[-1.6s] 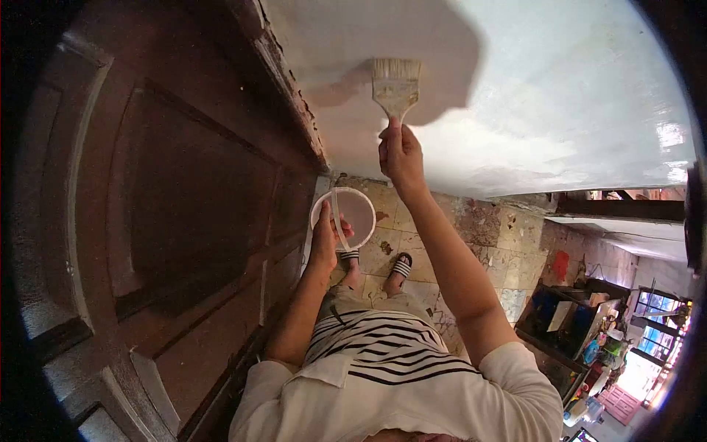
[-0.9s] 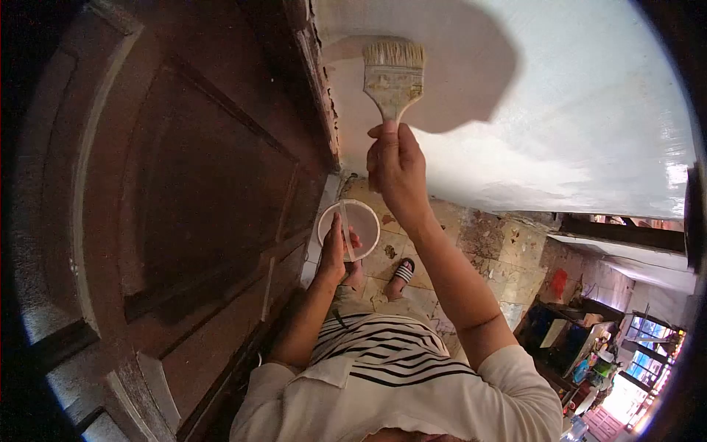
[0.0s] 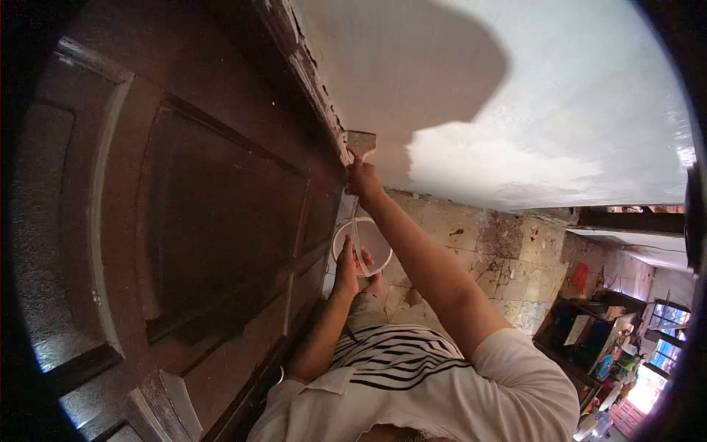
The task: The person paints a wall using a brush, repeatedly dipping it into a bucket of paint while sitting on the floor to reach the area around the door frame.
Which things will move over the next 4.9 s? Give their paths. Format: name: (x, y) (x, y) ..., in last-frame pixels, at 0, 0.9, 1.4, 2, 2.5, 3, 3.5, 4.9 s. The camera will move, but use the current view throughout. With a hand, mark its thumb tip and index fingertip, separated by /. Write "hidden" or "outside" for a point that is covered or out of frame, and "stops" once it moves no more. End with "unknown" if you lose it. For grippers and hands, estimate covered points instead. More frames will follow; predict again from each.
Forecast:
wide paintbrush: (360, 148) (384, 159) (476, 235) (509, 261) (495, 261) (472, 236) (449, 236) (420, 227)
small white paint bucket: (362, 246) (379, 247) (405, 246) (446, 252) (445, 246) (437, 236) (430, 236) (419, 233)
left hand: (346, 233)/(363, 245) (360, 233)/(371, 239) (390, 231)/(397, 238) (431, 237)/(433, 246) (442, 234)/(442, 244) (440, 231)/(437, 236) (433, 232)/(433, 235) (404, 229)/(401, 227)
right hand: (356, 151)/(346, 167) (385, 173)/(380, 185) (475, 247)/(474, 251) (509, 272)/(504, 276) (496, 271)/(491, 276) (473, 250)/(469, 252) (458, 241)/(456, 239) (421, 226)/(424, 228)

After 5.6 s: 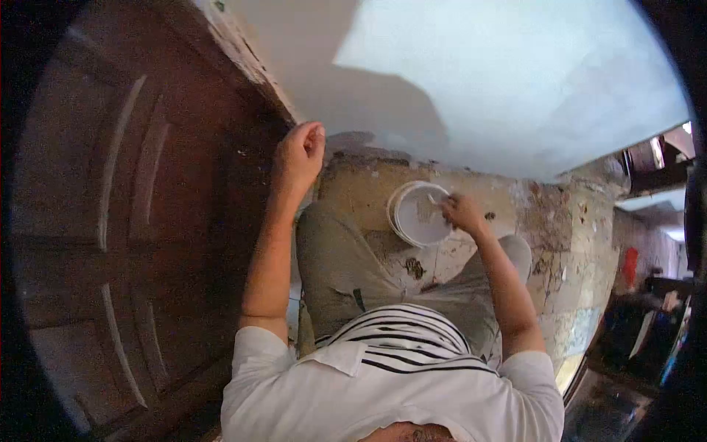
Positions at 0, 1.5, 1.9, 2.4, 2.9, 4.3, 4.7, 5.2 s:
wide paintbrush: (431, 207) (434, 199) (327, 129) (262, 76) outside (213, 4) (295, 118) outside
left hand: (323, 129)/(319, 126) outside outside outside outside (128, 6)/outside (133, 3)/outside outside
right hand: (443, 200)/(444, 205) (452, 218)/(438, 221) (335, 152)/(332, 154) (262, 93)/(266, 100) outside (209, 40)/(221, 49) (289, 127)/(293, 135) (186, 14)/(194, 30)

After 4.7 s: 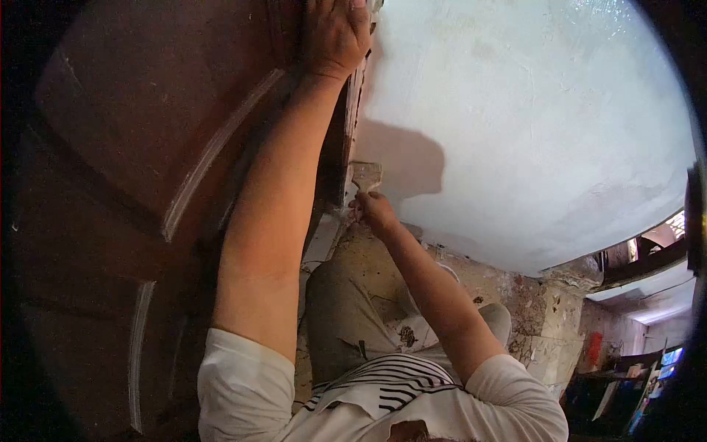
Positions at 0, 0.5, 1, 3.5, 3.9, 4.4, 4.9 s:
wide paintbrush: (366, 179) (409, 44) (365, 185) (442, 258) (430, 284) (429, 281) (435, 286)
left hand: outside outside outside outside outside outside (386, 8)/outside
right hand: (359, 186)/(357, 194) (403, 58)/(388, 73) (359, 197)/(357, 204) (461, 276)/(461, 278) (440, 289)/(441, 289) (434, 286)/(436, 287) (441, 290)/(443, 294)

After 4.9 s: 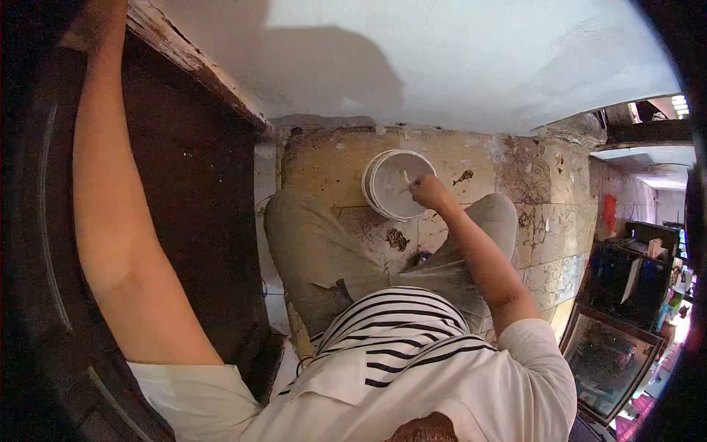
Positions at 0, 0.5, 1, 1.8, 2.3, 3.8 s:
wide paintbrush: (402, 180) (404, 181) (382, 151) hidden outside outside
right hand: (409, 184)/(415, 187) (424, 191)/(419, 198) (401, 177)/(396, 181) unknown

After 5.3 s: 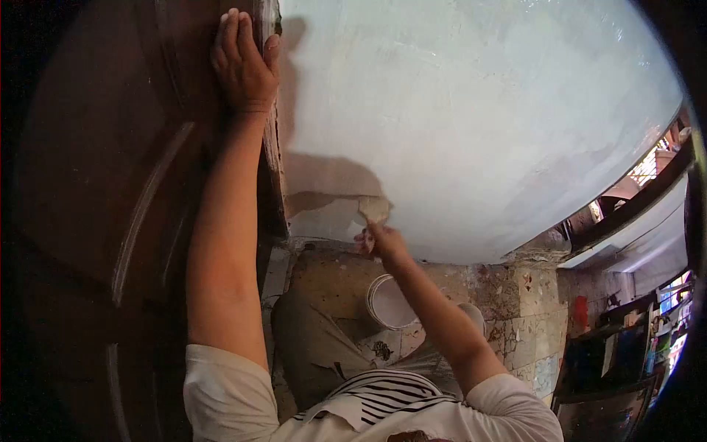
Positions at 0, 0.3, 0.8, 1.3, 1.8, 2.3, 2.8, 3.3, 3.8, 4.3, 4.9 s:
wide paintbrush: (373, 211) (410, 114) (425, 116) (375, 227) (457, 142) (438, 273) (396, 297) (391, 296) (407, 298) (408, 301) (413, 297)
left hand: (279, 31)/(250, 9) (279, 30)/(251, 8) (287, 31)/(258, 7) (287, 33)/(258, 9) (291, 35)/(264, 10) (274, 37)/(247, 22) (256, 35)/(220, 32) (266, 38)/(231, 29) (250, 38)/(217, 36) (290, 38)/(265, 20) (292, 34)/(267, 13)
right hand: (369, 217)/(364, 224) (437, 111)/(420, 113) (421, 146)/(408, 155) (376, 229)/(368, 239) (467, 165)/(447, 174) (453, 283)/(452, 282) (403, 301)/(404, 303) (398, 299)/(399, 300) (423, 300)/(421, 306) (419, 312)/(416, 317) (418, 308)/(415, 316)

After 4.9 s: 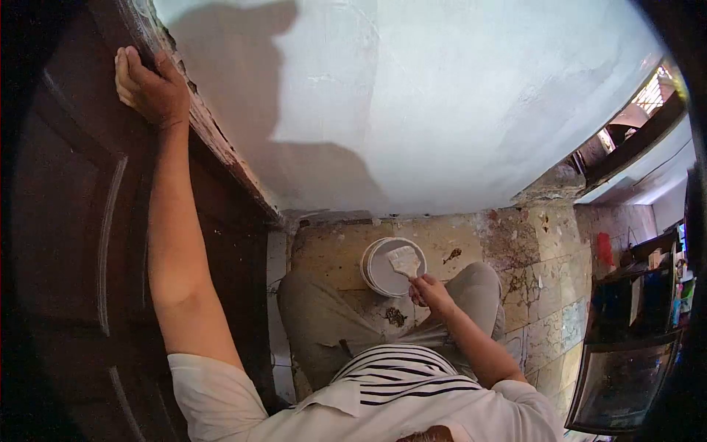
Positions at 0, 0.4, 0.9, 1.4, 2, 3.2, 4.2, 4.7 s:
wide paintbrush: (405, 263) (393, 176) outside (386, 156) (410, 31) (429, 59) (386, 157) outside
right hand: (413, 275)/(412, 283) (405, 195)/(400, 206) (433, 14)/(422, 43) (392, 176)/(385, 185) (429, 47)/(414, 68) (441, 78)/(428, 99) (386, 161)/(382, 180) outside/(377, 4)

